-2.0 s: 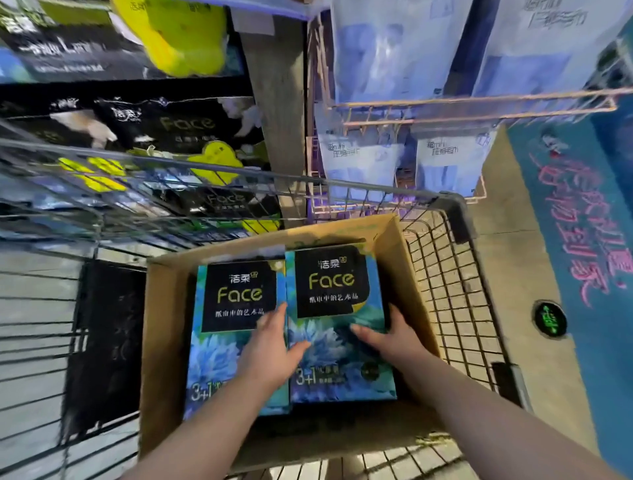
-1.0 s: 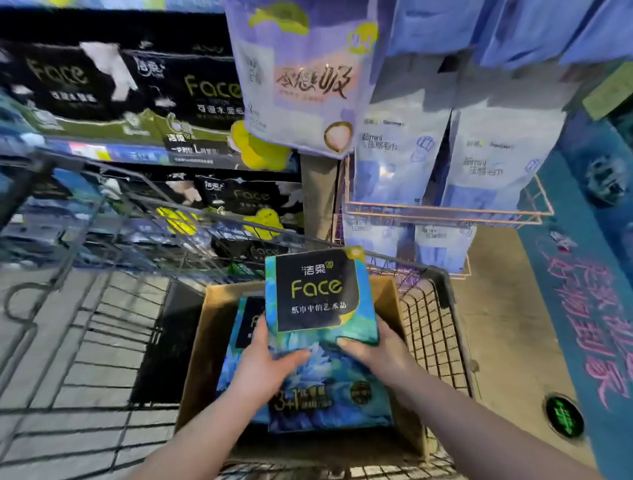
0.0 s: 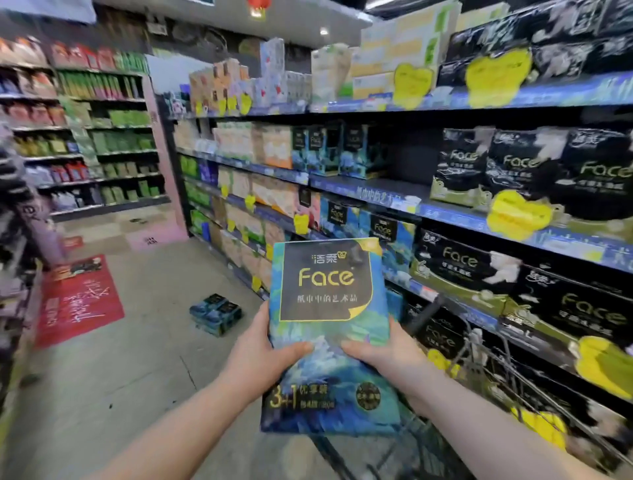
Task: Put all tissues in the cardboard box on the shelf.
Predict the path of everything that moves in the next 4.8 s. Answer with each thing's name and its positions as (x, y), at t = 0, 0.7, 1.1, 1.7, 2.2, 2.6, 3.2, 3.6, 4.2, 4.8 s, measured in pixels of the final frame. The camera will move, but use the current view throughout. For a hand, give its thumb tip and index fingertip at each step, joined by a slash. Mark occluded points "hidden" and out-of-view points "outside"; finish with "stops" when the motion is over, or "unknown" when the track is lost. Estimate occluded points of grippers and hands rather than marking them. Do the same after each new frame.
blue floral Face tissue pack: (329, 336) (220, 259) (275, 208) (339, 181) (357, 157) (377, 152) (390, 158) (388, 156) (389, 156) (384, 154)
left hand: (310, 347)/(292, 304) (204, 264)/(192, 238) (266, 211)/(257, 192) (330, 182)/(331, 171) (354, 157)/(353, 149) (371, 155)/(371, 144) (361, 178)/(358, 173) (358, 186)/(357, 183) stops
right hand: (336, 349)/(354, 320) (219, 261)/(242, 249) (273, 205)/(294, 201) (341, 185)/(353, 183) (361, 158)/(368, 158) (379, 153)/(390, 152) (390, 164)/(405, 162) (389, 164)/(410, 152) (389, 169)/(408, 160) (385, 166)/(399, 164)

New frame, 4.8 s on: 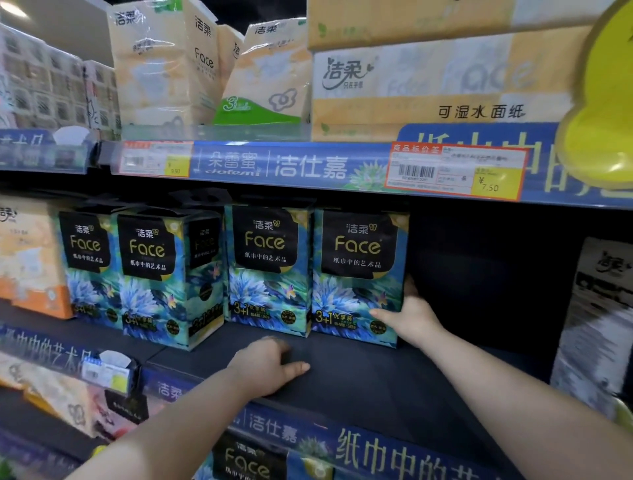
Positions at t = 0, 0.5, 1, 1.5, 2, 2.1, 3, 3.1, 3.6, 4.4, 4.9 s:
left hand: (309, 365)/(289, 348) (365, 418)/(355, 359) outside unknown
right hand: (368, 310)/(390, 294) (407, 409)/(418, 356) outside unknown

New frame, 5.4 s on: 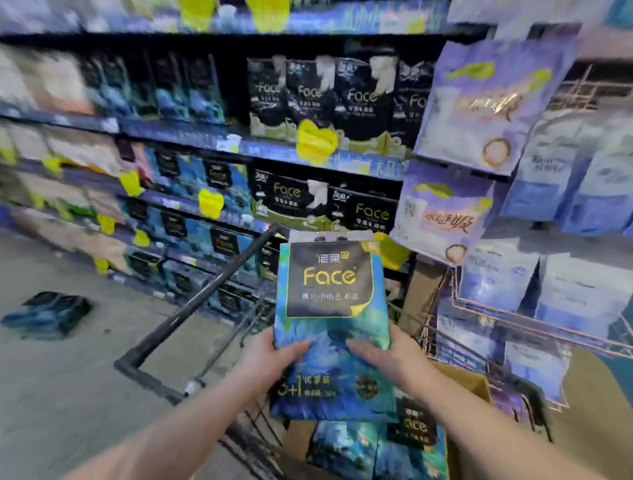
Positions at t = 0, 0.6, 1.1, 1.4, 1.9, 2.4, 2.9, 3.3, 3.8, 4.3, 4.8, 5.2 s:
blue floral Face tissue pack: (331, 330) (36, 261) outside outside (71, 116) (119, 88) (155, 82) (185, 91) (192, 93) (201, 93) stops
left hand: (306, 344)/(301, 343) (5, 278)/(4, 275) outside outside (59, 121)/(54, 126) (118, 89)/(112, 99) (157, 85)/(163, 93) (183, 102)/(186, 97) (179, 125)/(182, 120) (181, 130)/(185, 128) stops
right hand: (349, 350)/(357, 334) (39, 262)/(84, 241) outside outside/(29, 158) (65, 114)/(93, 120) (126, 91)/(139, 96) (166, 88)/(171, 87) (190, 104)/(209, 92) (197, 113)/(221, 96) (208, 113)/(226, 104) (212, 114)/(228, 111) (213, 114)/(225, 112)

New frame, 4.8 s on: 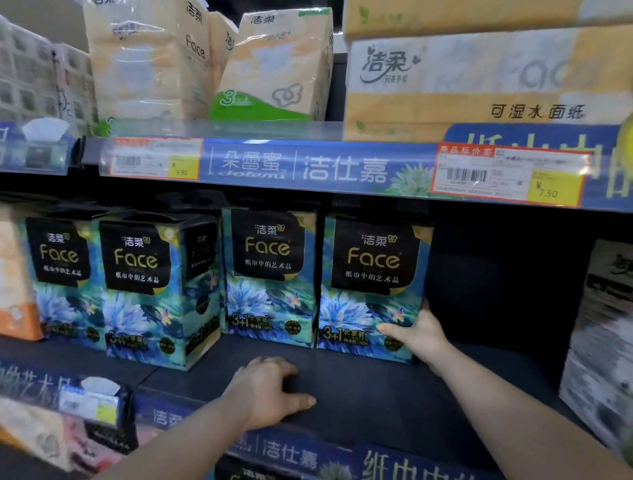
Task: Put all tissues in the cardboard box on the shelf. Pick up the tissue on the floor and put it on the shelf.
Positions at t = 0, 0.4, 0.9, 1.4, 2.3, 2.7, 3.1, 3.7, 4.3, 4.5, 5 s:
left hand: (315, 396)/(298, 363) (315, 396)/(300, 361) (316, 382)/(297, 359) outside/(426, 470) unknown
right hand: (376, 329)/(395, 312) (375, 327)/(389, 316) (384, 332)/(415, 300) outside unknown

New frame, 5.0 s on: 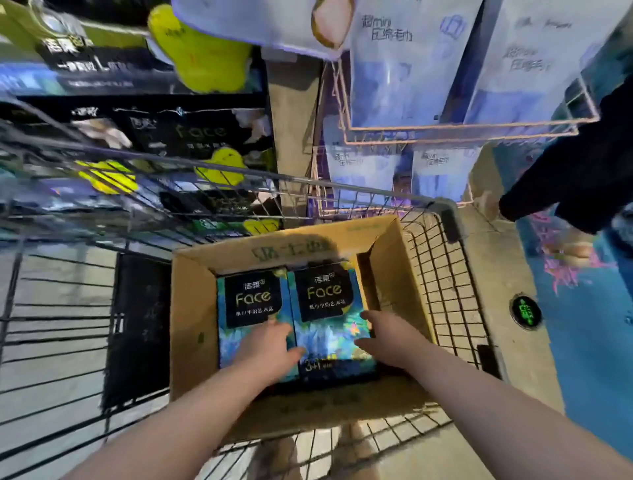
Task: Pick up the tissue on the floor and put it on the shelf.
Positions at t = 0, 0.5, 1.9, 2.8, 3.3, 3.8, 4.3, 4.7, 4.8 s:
blue floral Face tissue pack: (331, 320) (330, 320) (300, 314) hidden hidden hidden hidden hidden hidden
left hand: (305, 344)/(291, 329) (310, 326)/(287, 308) (283, 335)/(234, 290) unknown
right hand: (355, 339)/(362, 310) (338, 316)/(364, 300) (303, 317)/(318, 266) unknown

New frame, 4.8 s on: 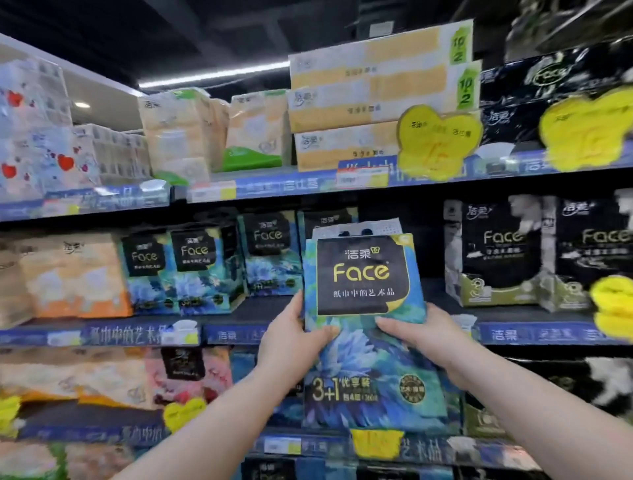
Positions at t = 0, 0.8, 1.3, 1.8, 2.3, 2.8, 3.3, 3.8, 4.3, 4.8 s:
blue floral Face tissue pack: (370, 332) (405, 256) (401, 253) (395, 250) (394, 249) (392, 249) (390, 246) (390, 246) (390, 246) hidden
left hand: (342, 324)/(317, 291) (385, 253)/(379, 234) (359, 294)/(345, 280) (352, 308)/(343, 298) (352, 311)/(342, 300) (351, 311)/(340, 300) (367, 299)/(353, 290) (386, 342)/(377, 319) outside unknown
right hand: (375, 320)/(384, 312) (412, 246)/(418, 239) (408, 251)/(422, 238) (396, 253)/(404, 262) (399, 270)/(412, 259) (398, 268)/(414, 259) (397, 276)/(399, 247) (414, 333)/(418, 310) outside unknown

